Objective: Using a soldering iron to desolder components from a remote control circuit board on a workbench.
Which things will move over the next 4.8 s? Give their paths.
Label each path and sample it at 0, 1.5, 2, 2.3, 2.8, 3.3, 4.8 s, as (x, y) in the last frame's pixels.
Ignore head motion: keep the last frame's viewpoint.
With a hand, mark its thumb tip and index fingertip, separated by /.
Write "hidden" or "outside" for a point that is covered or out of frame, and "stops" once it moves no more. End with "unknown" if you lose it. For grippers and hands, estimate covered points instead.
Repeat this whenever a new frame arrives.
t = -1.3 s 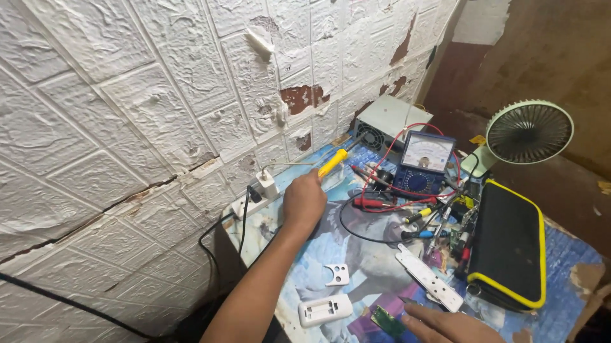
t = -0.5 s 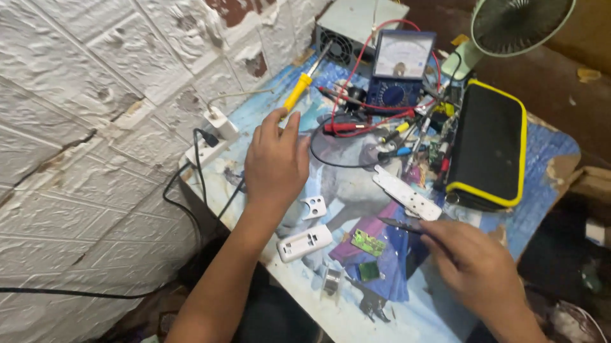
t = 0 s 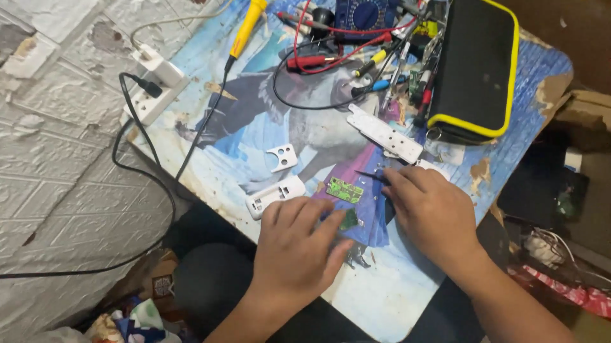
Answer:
black tweezers: (377, 177) (388, 214) hidden hidden hidden hidden hidden
left hand: (351, 243)/(341, 215) (353, 218)/(343, 196) (350, 217)/(341, 195) (348, 218)/(339, 194) (352, 215)/(343, 193) stops
right hand: (386, 189)/(387, 171) (388, 225)/(383, 193) (375, 229)/(363, 200) (372, 227)/(356, 207) (365, 227)/(351, 208) (366, 229)/(354, 210) (367, 230)/(356, 211)

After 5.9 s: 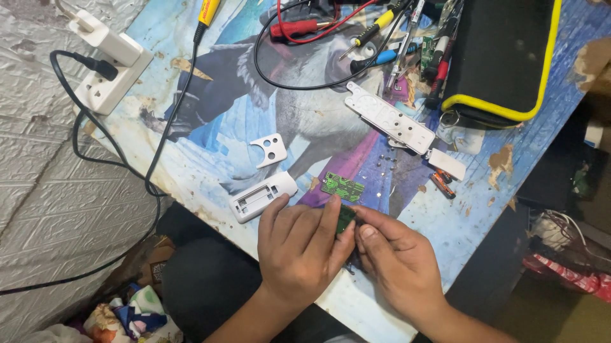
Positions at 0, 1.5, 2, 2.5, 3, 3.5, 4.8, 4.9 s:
black tweezers: hidden hidden hidden hidden hidden (384, 206) (388, 243) (388, 243)
right hand: (365, 231)/(352, 209) (367, 233)/(354, 210) (368, 232)/(355, 210) (374, 224)/(367, 198) (376, 215)/(370, 199) (388, 223)/(376, 189) (363, 237)/(352, 213) (363, 237)/(352, 212)

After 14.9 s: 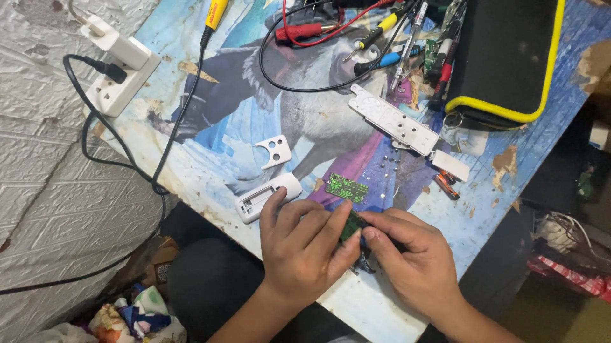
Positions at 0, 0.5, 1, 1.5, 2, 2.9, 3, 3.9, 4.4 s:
black tweezers: (393, 242) (393, 242) (393, 242) (393, 243) (393, 243) (394, 243) (394, 242) (403, 217) (405, 235)
right hand: (368, 230)/(357, 214) (367, 233)/(357, 216) (369, 232)/(358, 213) (368, 232)/(357, 215) (366, 232)/(355, 215) (367, 231)/(355, 216) (369, 231)/(357, 216) (379, 215)/(374, 205) (381, 223)/(364, 211)

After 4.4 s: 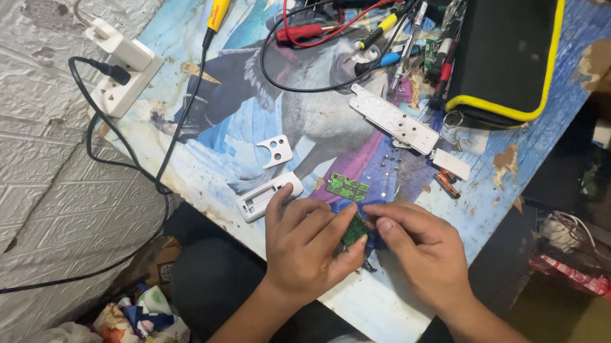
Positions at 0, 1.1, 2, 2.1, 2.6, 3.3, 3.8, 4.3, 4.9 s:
yellow soldering iron: (220, 10) (220, 10) (220, 10) (220, 10) (220, 10) (220, 10) (220, 10) (225, 2) (368, 159)
black tweezers: (406, 233) (402, 217) (408, 208) (400, 205) (400, 208) (395, 204) (401, 204) (413, 207) hidden
small dark green square circuit board: (355, 231) (358, 232) (357, 229) (355, 229) (348, 222) (349, 210) stops
left hand: (361, 235)/(353, 212) (365, 235)/(359, 215) (361, 236)/(359, 212) (359, 241)/(355, 212) (352, 238)/(348, 203) (370, 248)/(347, 189) (254, 88)/(251, 67) (216, 23)/(210, 23) (358, 229)/(339, 209)
right hand: (381, 222)/(365, 210) (379, 215)/(373, 189) (395, 212)/(403, 192) (394, 211)/(399, 198) (387, 216)/(395, 196) (395, 209)/(396, 198) (408, 222)/(409, 213) (425, 221)/(429, 206) (360, 206)/(349, 180)

